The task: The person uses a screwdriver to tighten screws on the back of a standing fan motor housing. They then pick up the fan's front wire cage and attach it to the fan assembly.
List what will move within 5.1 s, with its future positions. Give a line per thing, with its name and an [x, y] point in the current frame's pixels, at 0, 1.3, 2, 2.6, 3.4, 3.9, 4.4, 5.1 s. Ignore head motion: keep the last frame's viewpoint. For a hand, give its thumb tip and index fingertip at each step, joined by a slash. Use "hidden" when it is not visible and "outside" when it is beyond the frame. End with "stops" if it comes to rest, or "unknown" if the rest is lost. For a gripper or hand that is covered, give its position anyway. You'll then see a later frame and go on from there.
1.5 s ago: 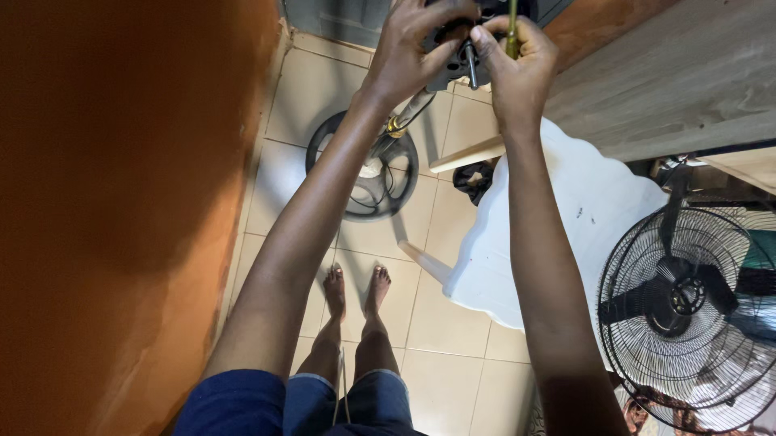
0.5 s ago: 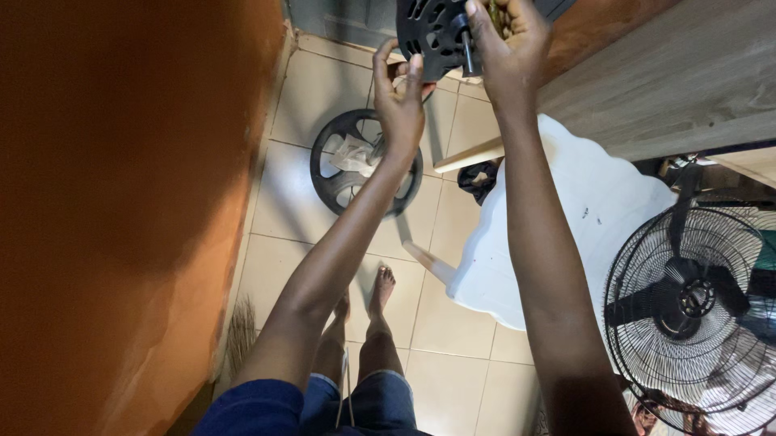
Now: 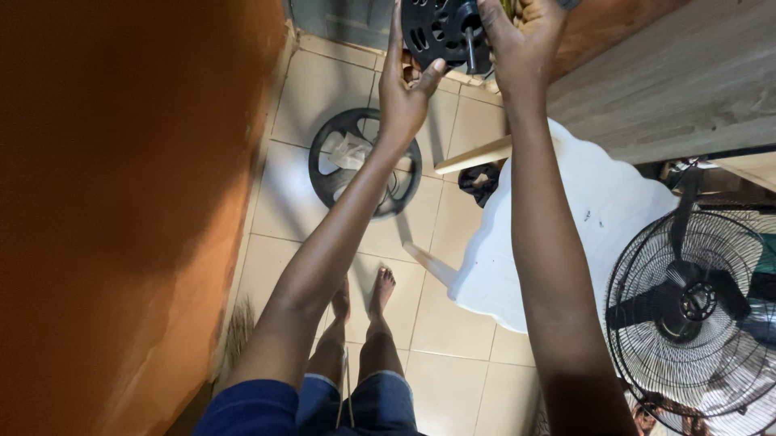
yellow-handled screwdriver: [509, 8] [521, 7] [512, 7] [495, 22] [501, 16] [505, 16] [507, 11] [508, 50]
left hand: [445, 65]/[393, 8] [447, 68]/[399, 9] [447, 68]/[395, 12] [439, 76]/[390, 19] [438, 72]/[393, 17] [440, 75]/[391, 17] [457, 8]/outside [469, 10]/outside
right hand: outside/[495, 20] [498, 3]/[500, 11] [488, 5]/[489, 13] [474, 14]/[481, 5] [474, 11]/[479, 14] [478, 11]/[478, 19] outside/[480, 10] [498, 55]/[507, 31]

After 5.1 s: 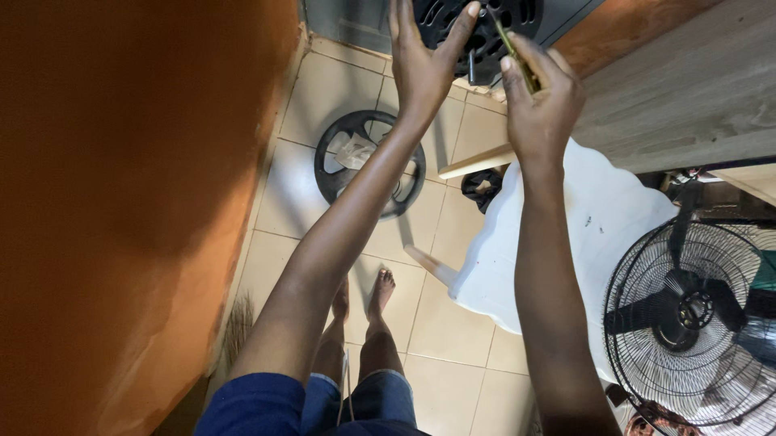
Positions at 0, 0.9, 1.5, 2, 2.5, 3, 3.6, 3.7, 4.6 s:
yellow-handled screwdriver: [514, 55] [494, 42] [494, 34] [498, 50] [496, 49] [493, 45] [498, 60] [497, 57] [492, 58]
right hand: [504, 60]/[514, 37] [499, 46]/[502, 48] [503, 39]/[507, 30] [492, 58]/[502, 45] [489, 53]/[497, 47] [491, 51]/[494, 55] [492, 68]/[502, 55] [488, 60]/[496, 49] [484, 70]/[500, 50]

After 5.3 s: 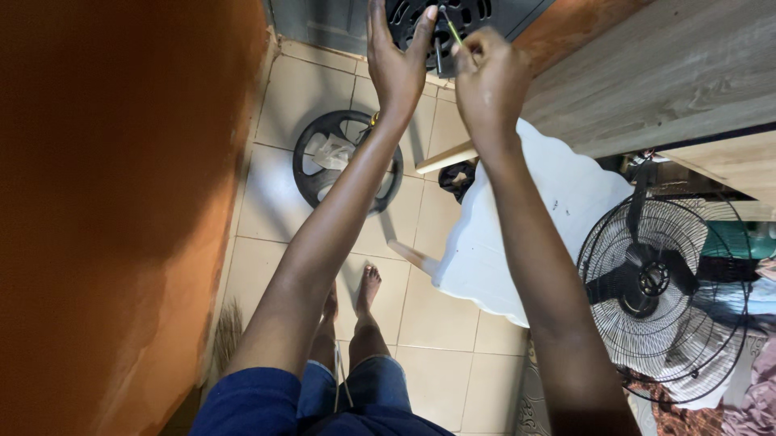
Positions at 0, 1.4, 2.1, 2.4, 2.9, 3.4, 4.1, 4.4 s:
yellow-handled screwdriver: [458, 41] [467, 59] [454, 57] [447, 51] [460, 51] [459, 55] [455, 60] [458, 49]
left hand: [433, 15]/outside [431, 14]/outside [423, 25]/outside [418, 27]/outside [416, 43]/[397, 3] [412, 43]/outside stops
right hand: [455, 45]/[464, 49] [465, 39]/[464, 47] [456, 61]/[458, 53] [454, 53]/[449, 52] [466, 54]/[466, 54] [460, 61]/[463, 56] [456, 53]/[448, 59] [463, 51]/[467, 61]

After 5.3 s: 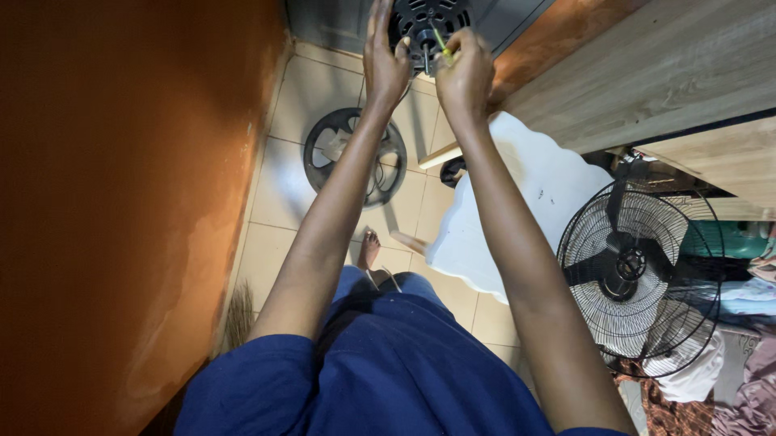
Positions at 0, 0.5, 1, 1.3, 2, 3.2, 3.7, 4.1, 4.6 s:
yellow-handled screwdriver: [444, 48] [436, 43] [445, 66] [438, 46] hidden [420, 94] [391, 35] [395, 34] [396, 39]
left hand: [401, 43]/outside [402, 43]/outside [405, 42]/outside [404, 47]/outside [406, 72]/[367, 47] [372, 43]/[361, 46] [356, 17]/[344, 21] [350, 2]/[340, 4] outside
right hand: [443, 54]/[451, 48] [431, 47]/[447, 45] [436, 52]/[442, 54] [437, 50]/[446, 48] [534, 195]/[532, 192] [417, 89]/[415, 80] [378, 16]/[376, 4] [381, 17]/[379, 8] [375, 20]/[373, 11]

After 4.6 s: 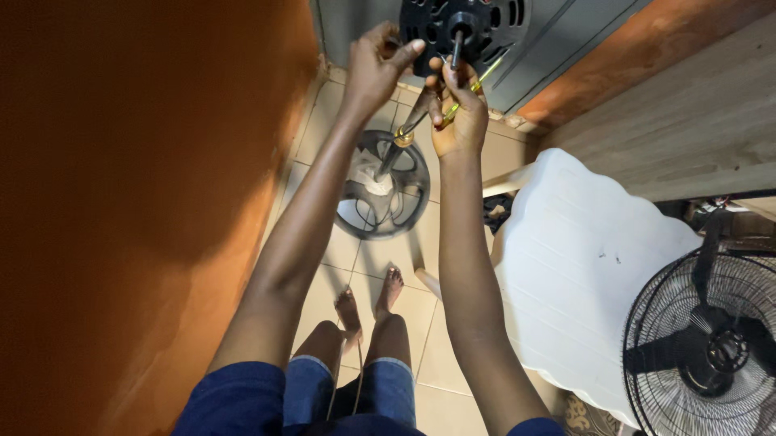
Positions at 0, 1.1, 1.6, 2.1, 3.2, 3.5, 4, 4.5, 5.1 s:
yellow-handled screwdriver: [473, 88] [523, 65] [519, 51] [525, 50] [496, 99] [494, 96] [490, 89] stops
small silver screw: [445, 61] hidden [479, 47] hidden [480, 56] stops
left hand: [421, 42]/[408, 45] [450, 75]/[409, 65] [471, 59]/[401, 48] [473, 62]/[404, 55] stops
right hand: [452, 69]/[451, 59] [495, 44]/[503, 40] [483, 47]/[519, 27] [481, 48]/[520, 34] [490, 104]/[494, 84] [490, 99]/[493, 82] [489, 93]/[492, 89] [493, 89]/[488, 87] [488, 98]/[490, 86]

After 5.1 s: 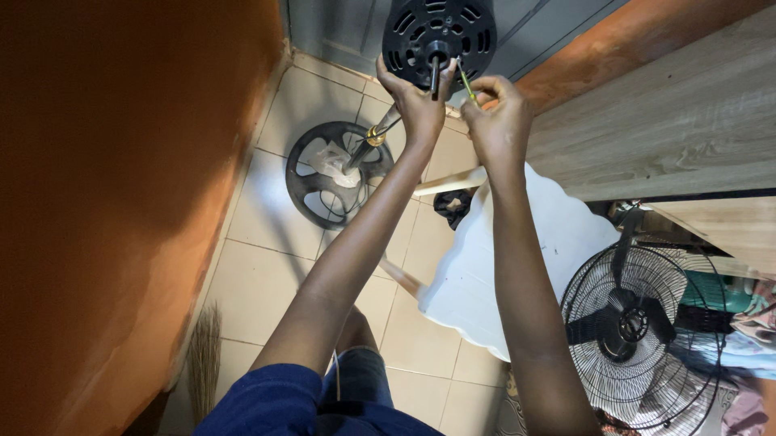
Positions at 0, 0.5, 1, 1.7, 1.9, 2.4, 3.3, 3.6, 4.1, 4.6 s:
yellow-handled screwdriver: [470, 93] [470, 88] [469, 86] [472, 94] [471, 93] [473, 89] [473, 93] [467, 92] [497, 73] [489, 77]
left hand: [455, 64]/[380, 53] [454, 67]/[379, 56] [457, 68]/[381, 57] [458, 74]/[382, 56] [458, 74]/[383, 57] [459, 71]/[382, 57] [458, 72]/[382, 58] [457, 75]/[384, 58] [458, 76]/[383, 61] [438, 95]/[394, 84]
right hand: [469, 100]/[471, 89] [471, 96]/[472, 93] [473, 93]/[466, 92] [470, 102]/[476, 98] [471, 100]/[474, 98] [476, 97]/[474, 95] [474, 98]/[476, 96] [473, 94]/[468, 96] [464, 68]/[472, 67] [460, 66]/[462, 73]

